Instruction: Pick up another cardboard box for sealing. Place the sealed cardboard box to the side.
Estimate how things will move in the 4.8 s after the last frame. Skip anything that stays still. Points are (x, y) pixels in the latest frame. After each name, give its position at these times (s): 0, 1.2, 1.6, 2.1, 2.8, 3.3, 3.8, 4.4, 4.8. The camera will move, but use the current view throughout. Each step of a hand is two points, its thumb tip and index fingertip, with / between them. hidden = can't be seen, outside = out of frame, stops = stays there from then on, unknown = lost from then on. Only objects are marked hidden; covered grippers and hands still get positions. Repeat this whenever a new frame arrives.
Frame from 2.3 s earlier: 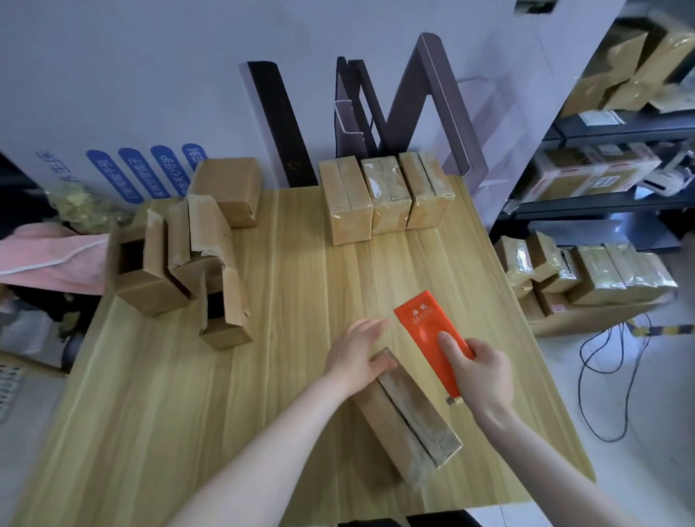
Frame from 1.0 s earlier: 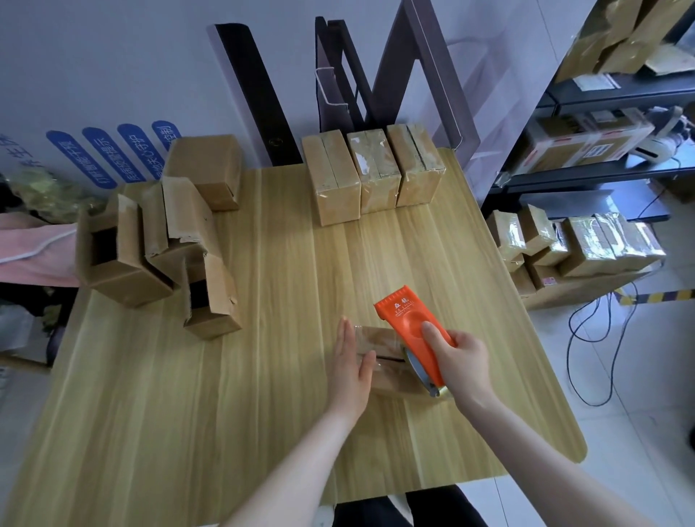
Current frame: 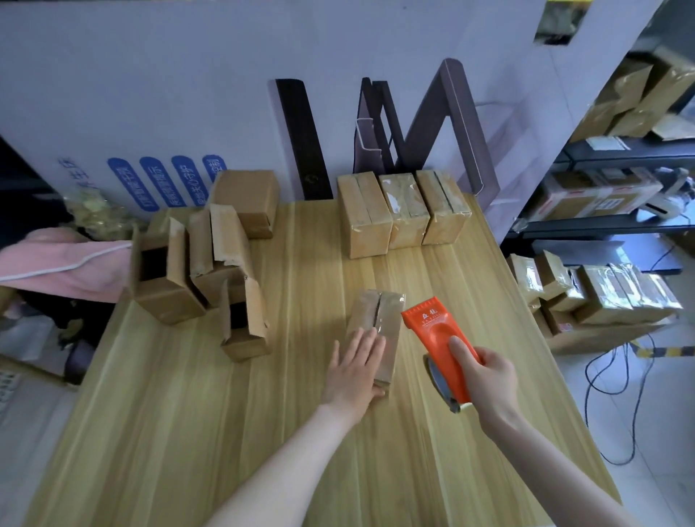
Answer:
orange tape dispenser: (443, 350) (418, 263) (397, 282) (376, 306) (432, 358) (442, 347) (432, 350) (439, 365) (402, 371)
long narrow cardboard box: (374, 335) (324, 210) (323, 216) stops
small cardboard box: (244, 319) (244, 319) (244, 319) (256, 315) (377, 379) (364, 379) stops
left hand: (385, 385)/(380, 332) (340, 237)/(330, 201) (319, 264)/(297, 226) (257, 309)/(232, 294) (348, 372)/(388, 346) (376, 306)/(389, 322) (381, 334)/(376, 328) (306, 328)/(310, 325) (299, 333)/(301, 336)
right hand: (452, 339)/(452, 369) (423, 255)/(423, 276) (403, 273)/(407, 295) (381, 296)/(385, 323) (440, 347)/(440, 376) (450, 337)/(455, 356) (438, 341)/(454, 361) (445, 354)/(465, 376) (404, 362)/(424, 382)

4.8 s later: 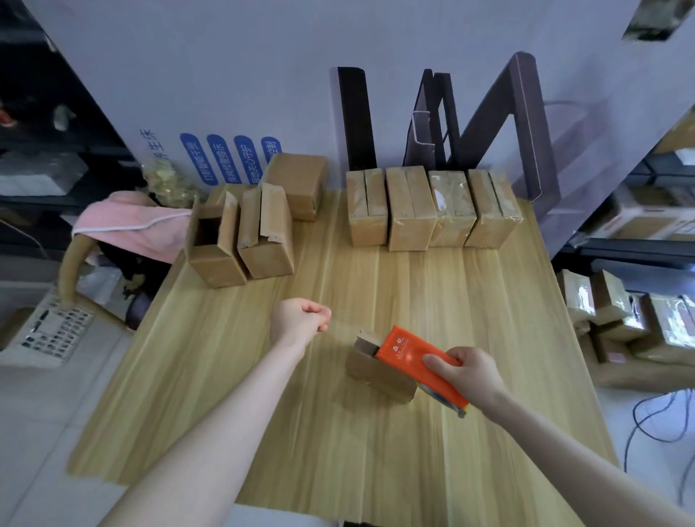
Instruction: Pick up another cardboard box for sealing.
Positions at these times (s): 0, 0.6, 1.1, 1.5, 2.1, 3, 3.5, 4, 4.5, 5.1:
orange tape dispenser: (422, 366) (422, 373) (420, 370) (420, 371) (419, 369) (472, 405) (457, 377) (461, 375) (465, 353) (468, 356)
small cardboard box: (380, 369) (380, 369) (376, 360) (377, 358) (385, 359) (394, 360) (395, 362) (389, 361) (396, 399) (392, 403)
left hand: (328, 313)/(329, 316) (336, 321)/(336, 327) (351, 338)/(349, 339) (328, 327)/(323, 319) (363, 324)/(373, 312) (379, 313)/(372, 333) (380, 311)/(372, 331) (376, 332)/(371, 335) (383, 338)/(388, 342) (423, 308)/(435, 328)
right hand: (426, 358)/(443, 381) (425, 367)/(445, 389) (424, 365)/(443, 387) (423, 367)/(441, 387) (423, 367)/(440, 388) (476, 400)/(498, 421) (452, 357)/(470, 364) (464, 360)/(482, 387) (478, 347)/(482, 368) (478, 351)/(491, 377)

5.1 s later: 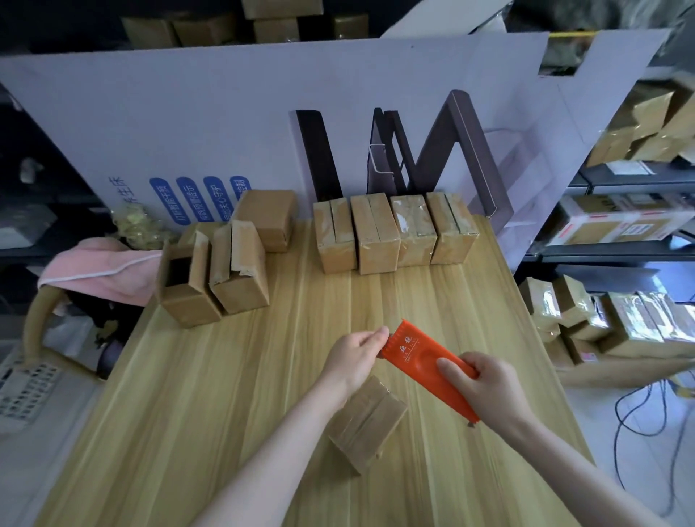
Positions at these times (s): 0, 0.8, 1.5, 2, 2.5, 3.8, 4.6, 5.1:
orange tape dispenser: (431, 368) (427, 366) (480, 434) (450, 436) (436, 415) (424, 400) (418, 379) (413, 376)
small cardboard box: (367, 424) (367, 424) (367, 424) (367, 424) (377, 427) (386, 427) (394, 409) (395, 410)
left hand: (385, 326)/(397, 345) (382, 336)/(387, 334) (361, 358)/(363, 360) (362, 379)/(364, 382) (355, 381)/(362, 386) (372, 394)/(365, 386) (372, 358)/(370, 356) (372, 364)/(387, 378)
right hand: (439, 362)/(453, 386) (436, 359)/(449, 383) (486, 427)/(507, 453) (450, 428)/(472, 443) (436, 405)/(458, 422) (427, 381)/(436, 397) (432, 364)/(437, 395) (429, 364)/(436, 395)

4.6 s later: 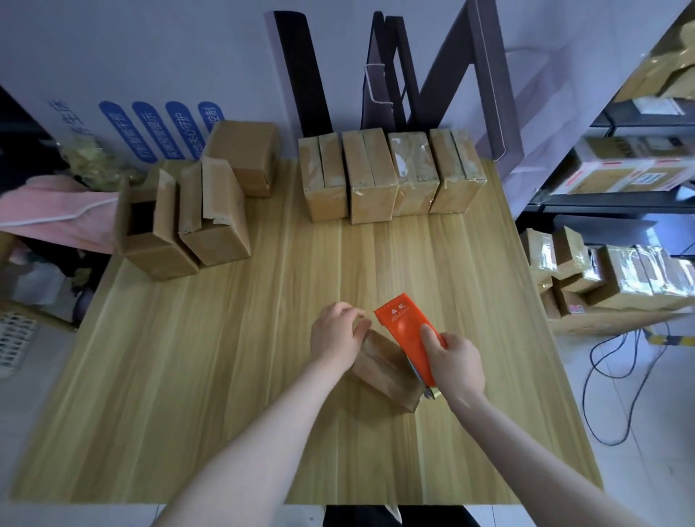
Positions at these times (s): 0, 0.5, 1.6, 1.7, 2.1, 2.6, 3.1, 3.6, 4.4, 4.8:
orange tape dispenser: (413, 340) (408, 337) (412, 328) (411, 328) (411, 325) (416, 314) (478, 353) (439, 357) (425, 347) (410, 349)
small cardboard box: (386, 371) (387, 370) (367, 373) stops
left hand: (364, 317)/(362, 314) (363, 322)/(379, 336) (352, 371)/(330, 363) (354, 347)/(338, 336) (356, 288)/(367, 290) (353, 280)/(360, 281) (334, 310)/(334, 305) (338, 334)/(338, 326) (353, 330)/(357, 335) (355, 332)/(361, 330)
right hand: (429, 325)/(433, 357) (426, 325)/(431, 357) (428, 316)/(422, 343) (427, 315)/(427, 346) (427, 315)/(434, 344) (427, 302)/(440, 331) (471, 348)/(498, 363) (434, 356)/(456, 356) (422, 343)/(444, 348) (409, 345)/(416, 358)

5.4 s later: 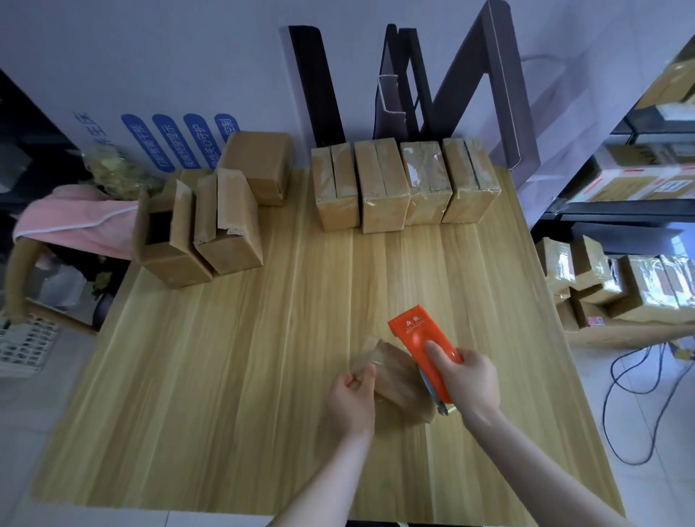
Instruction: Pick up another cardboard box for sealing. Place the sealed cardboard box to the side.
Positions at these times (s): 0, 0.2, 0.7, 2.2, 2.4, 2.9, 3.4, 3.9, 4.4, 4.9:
orange tape dispenser: (427, 352) (427, 349) (427, 350) (451, 324) (447, 323) (401, 278) (351, 237) (338, 238) (355, 258) (431, 290)
small cardboard box: (395, 381) (398, 379) (401, 379) (354, 342) (357, 343) (302, 268) (299, 192) stops
cardboard box with torn flap: (228, 222) (228, 222) (228, 222) (228, 222) (228, 222) (228, 222) (228, 222) (218, 219) (248, 250) (336, 307)
left hand: (370, 366)/(365, 379) (362, 345)/(347, 330) (373, 333)/(378, 350) (378, 377)/(315, 335) (372, 380)/(349, 331) (319, 288)/(300, 252) (297, 210)/(300, 183) (250, 190)/(225, 159) (271, 238)/(239, 212) (363, 309)/(342, 273)
right hand: (430, 341)/(440, 374) (431, 338)/(443, 371) (431, 339)/(444, 371) (456, 315)/(460, 342) (451, 313)/(456, 340) (403, 269)/(409, 295) (353, 231)/(352, 250) (342, 231)/(341, 249) (359, 251)/(359, 274) (437, 281)/(435, 307)

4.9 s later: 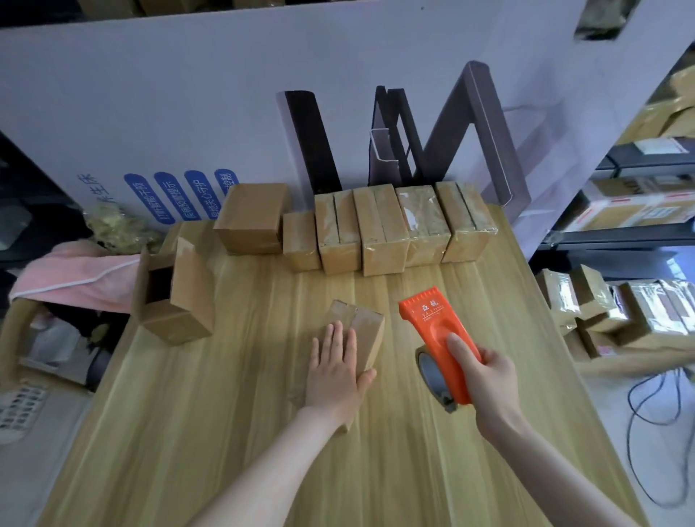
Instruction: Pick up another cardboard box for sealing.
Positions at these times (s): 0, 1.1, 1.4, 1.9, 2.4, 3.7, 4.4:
orange tape dispenser: (442, 344) (501, 384) (510, 384) (496, 376) (463, 380) (426, 387) (424, 388)
cardboard box with torn flap: (342, 361) (398, 406) stops
left hand: (371, 363)/(347, 326) (428, 328)/(432, 351) (442, 339)/(435, 343) (421, 325)/(430, 335) (386, 333)/(394, 341) (311, 389)/(313, 394) (330, 393)/(319, 397)
right hand: (447, 335)/(447, 362) (506, 374)/(511, 393) (514, 379)/(526, 398) (497, 375)/(526, 392) (457, 371)/(487, 388) (411, 378)/(439, 371) (412, 377)/(440, 373)

